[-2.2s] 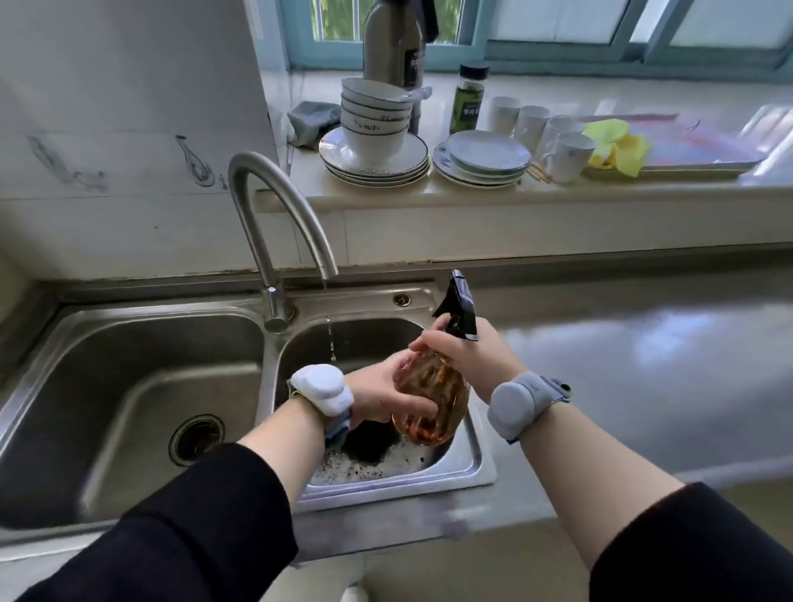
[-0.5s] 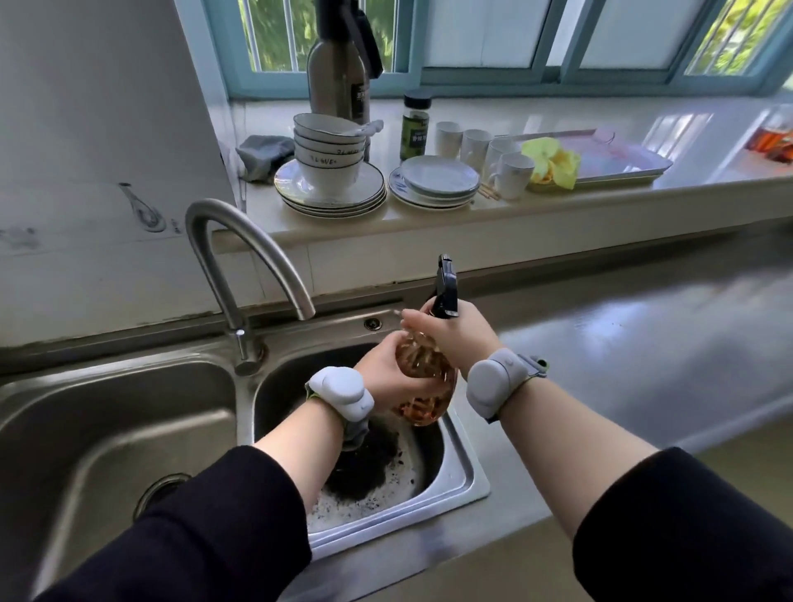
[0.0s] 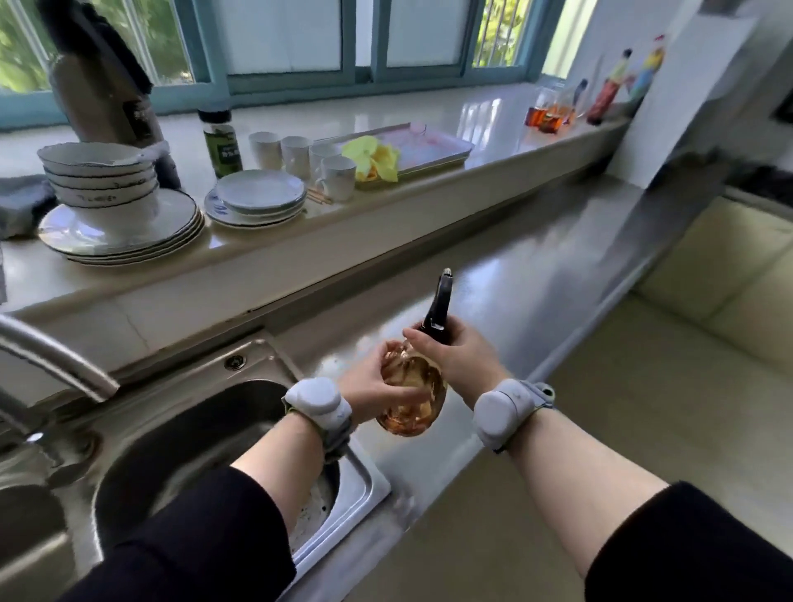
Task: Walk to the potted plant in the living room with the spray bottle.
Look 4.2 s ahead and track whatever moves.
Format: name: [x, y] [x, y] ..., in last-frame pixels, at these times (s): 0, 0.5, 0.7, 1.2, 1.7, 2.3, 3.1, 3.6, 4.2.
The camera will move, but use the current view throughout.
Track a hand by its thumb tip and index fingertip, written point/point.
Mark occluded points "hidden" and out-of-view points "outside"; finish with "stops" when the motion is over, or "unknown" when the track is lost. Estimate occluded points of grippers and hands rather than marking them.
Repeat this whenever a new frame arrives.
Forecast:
amber spray bottle with black trigger head: [415, 375] [772, 419] outside outside outside hidden hidden hidden hidden
left hand: [431, 397]/[412, 351] outside/[778, 384] outside outside outside unknown
right hand: [403, 332]/[408, 333] [768, 377]/[772, 375] outside outside outside unknown

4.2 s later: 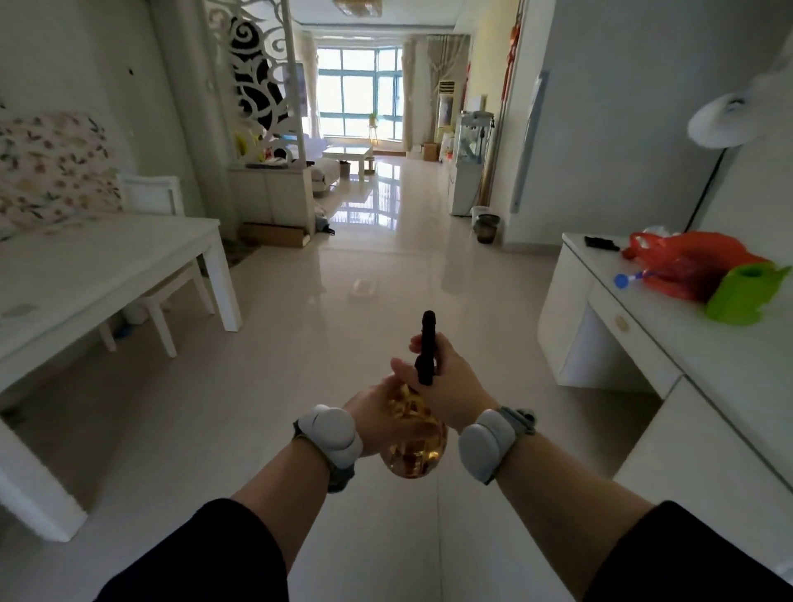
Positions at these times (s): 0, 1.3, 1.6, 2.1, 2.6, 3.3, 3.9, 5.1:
amber spray bottle with black trigger head: [415, 417] [379, 200] [381, 180] [371, 165] [379, 151] [375, 141] [383, 134] [397, 128]
left hand: [435, 420]/[423, 379] [385, 201]/[382, 198] [386, 180]/[382, 180] [376, 165]/[374, 162] [383, 152]/[381, 150] [378, 141]/[378, 139] [386, 134]/[384, 132] [399, 128]/[398, 127]
right hand: [391, 357]/[411, 337] [368, 180]/[368, 178] [371, 161]/[370, 162] [367, 153]/[367, 156] [376, 141]/[374, 139] [372, 132]/[372, 134] [380, 128]/[380, 129] [395, 123]/[396, 122]

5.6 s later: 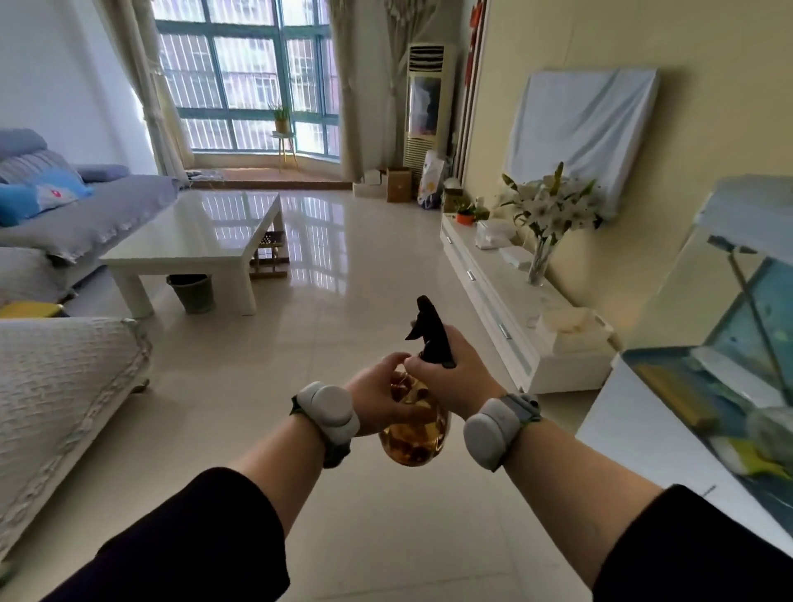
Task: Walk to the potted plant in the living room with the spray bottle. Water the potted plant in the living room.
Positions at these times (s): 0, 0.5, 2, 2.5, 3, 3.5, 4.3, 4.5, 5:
amber spray bottle with black trigger head: [415, 405] [439, 257] [420, 167] [438, 164] [451, 169] [457, 190] [462, 212] stops
left hand: [431, 407]/[418, 357] [446, 259]/[443, 249] [424, 167]/[423, 164] [441, 161]/[441, 162] [453, 166]/[456, 166] [457, 185]/[461, 187] [462, 205]/[465, 207] stops
right hand: [403, 359]/[408, 331] [426, 233]/[426, 218] [418, 155]/[419, 152] [439, 155]/[440, 152] [453, 162]/[453, 161] [459, 187]/[461, 188] [462, 211]/[462, 213] stops

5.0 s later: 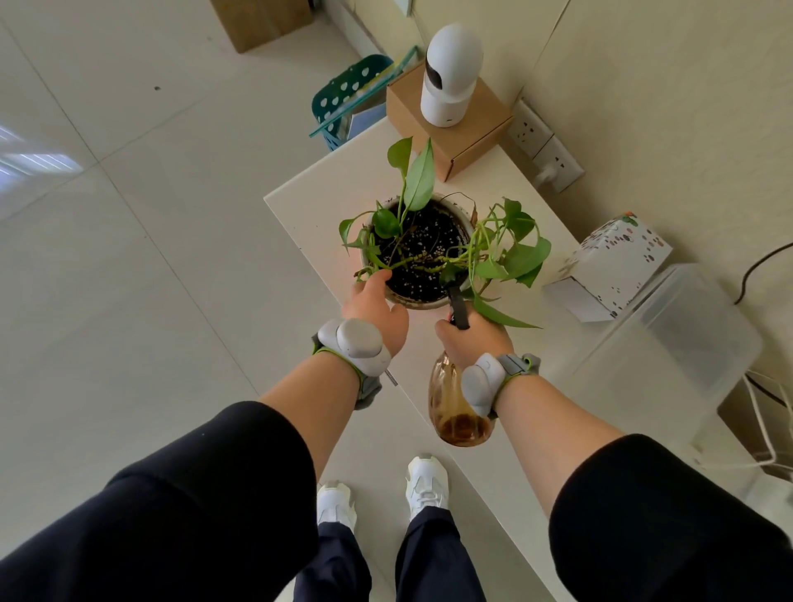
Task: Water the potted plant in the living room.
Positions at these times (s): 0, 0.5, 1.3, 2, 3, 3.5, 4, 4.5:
amber spray bottle with black trigger head: [458, 387] [440, 380] [443, 375] [433, 380] [426, 397] [456, 391] [445, 383] [451, 382]
left hand: [394, 303]/[388, 266] [386, 301]/[387, 266] [388, 296]/[401, 271] [376, 301]/[394, 266] [372, 318]/[380, 284] [381, 320]/[381, 279] [384, 314]/[391, 279] [391, 310]/[395, 286]
right hand: [445, 323]/[456, 330] [426, 318]/[433, 323] [434, 309]/[446, 318] [407, 316]/[414, 320] [405, 334]/[411, 340] [445, 325]/[454, 332] [427, 320]/[438, 325] [440, 317]/[449, 324]

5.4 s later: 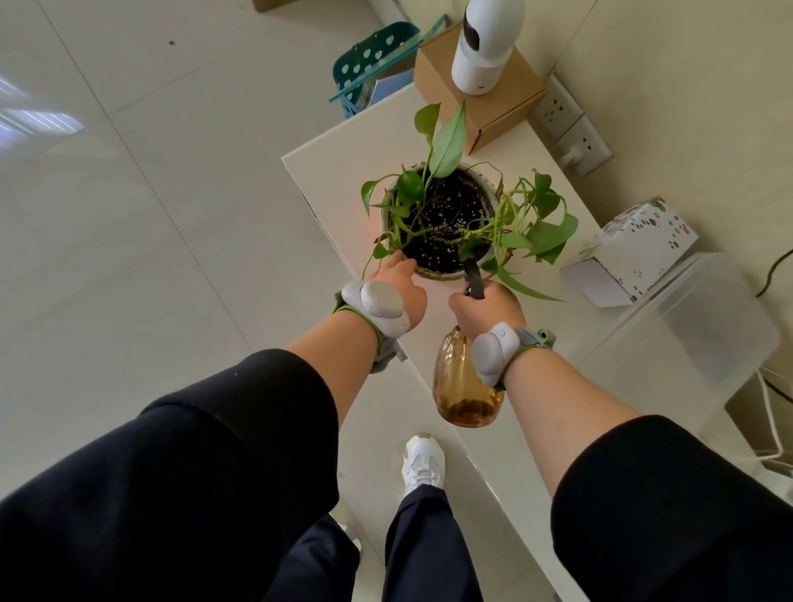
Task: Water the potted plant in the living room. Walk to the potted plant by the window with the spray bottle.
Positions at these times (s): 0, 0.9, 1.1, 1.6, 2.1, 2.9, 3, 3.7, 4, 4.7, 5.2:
amber spray bottle with black trigger head: [466, 369] [164, 328] hidden hidden hidden hidden hidden hidden hidden hidden hidden
left hand: [409, 286]/[415, 255] [59, 234]/[144, 193] unknown
right hand: [459, 302]/[470, 308] [25, 192]/[60, 155] unknown

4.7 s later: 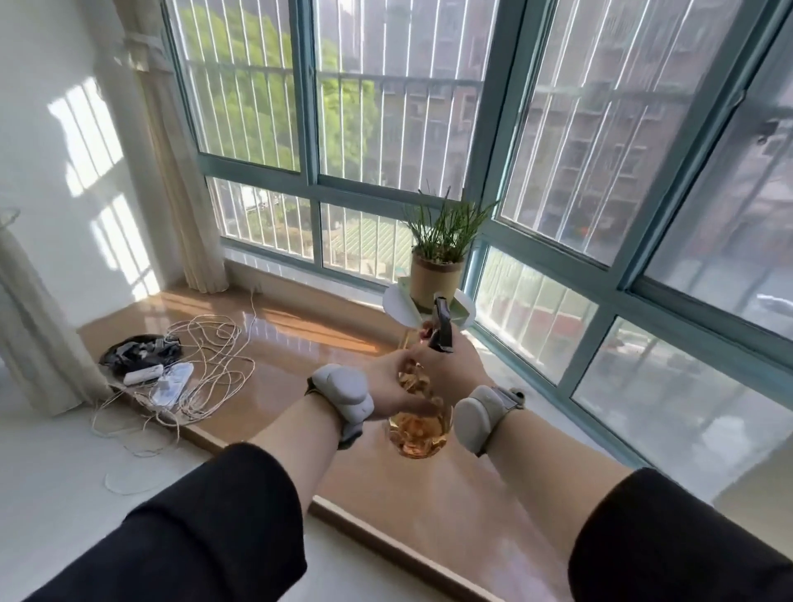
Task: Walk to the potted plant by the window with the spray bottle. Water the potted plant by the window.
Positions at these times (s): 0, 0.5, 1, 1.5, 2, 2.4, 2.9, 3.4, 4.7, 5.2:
amber spray bottle with black trigger head: [420, 401] [457, 306] [451, 288] [435, 272] [444, 276] [458, 280] [466, 274] [456, 276] [412, 266] [405, 260]
left hand: [443, 409]/[435, 358] [448, 292]/[439, 286] [425, 265]/[426, 261] [417, 252]/[423, 251] [425, 258]/[431, 257] [435, 261]/[439, 261] [439, 262]/[442, 262] [434, 256]/[436, 255] [412, 227]/[418, 231] [405, 218]/[420, 216]
right hand: [412, 347]/[413, 337] [450, 275]/[452, 271] [440, 261]/[445, 263] [427, 259]/[432, 258] [436, 265]/[441, 265] [448, 268]/[454, 267] [457, 262]/[463, 262] [443, 263]/[448, 263] [412, 253]/[413, 253] [409, 249]/[409, 249]

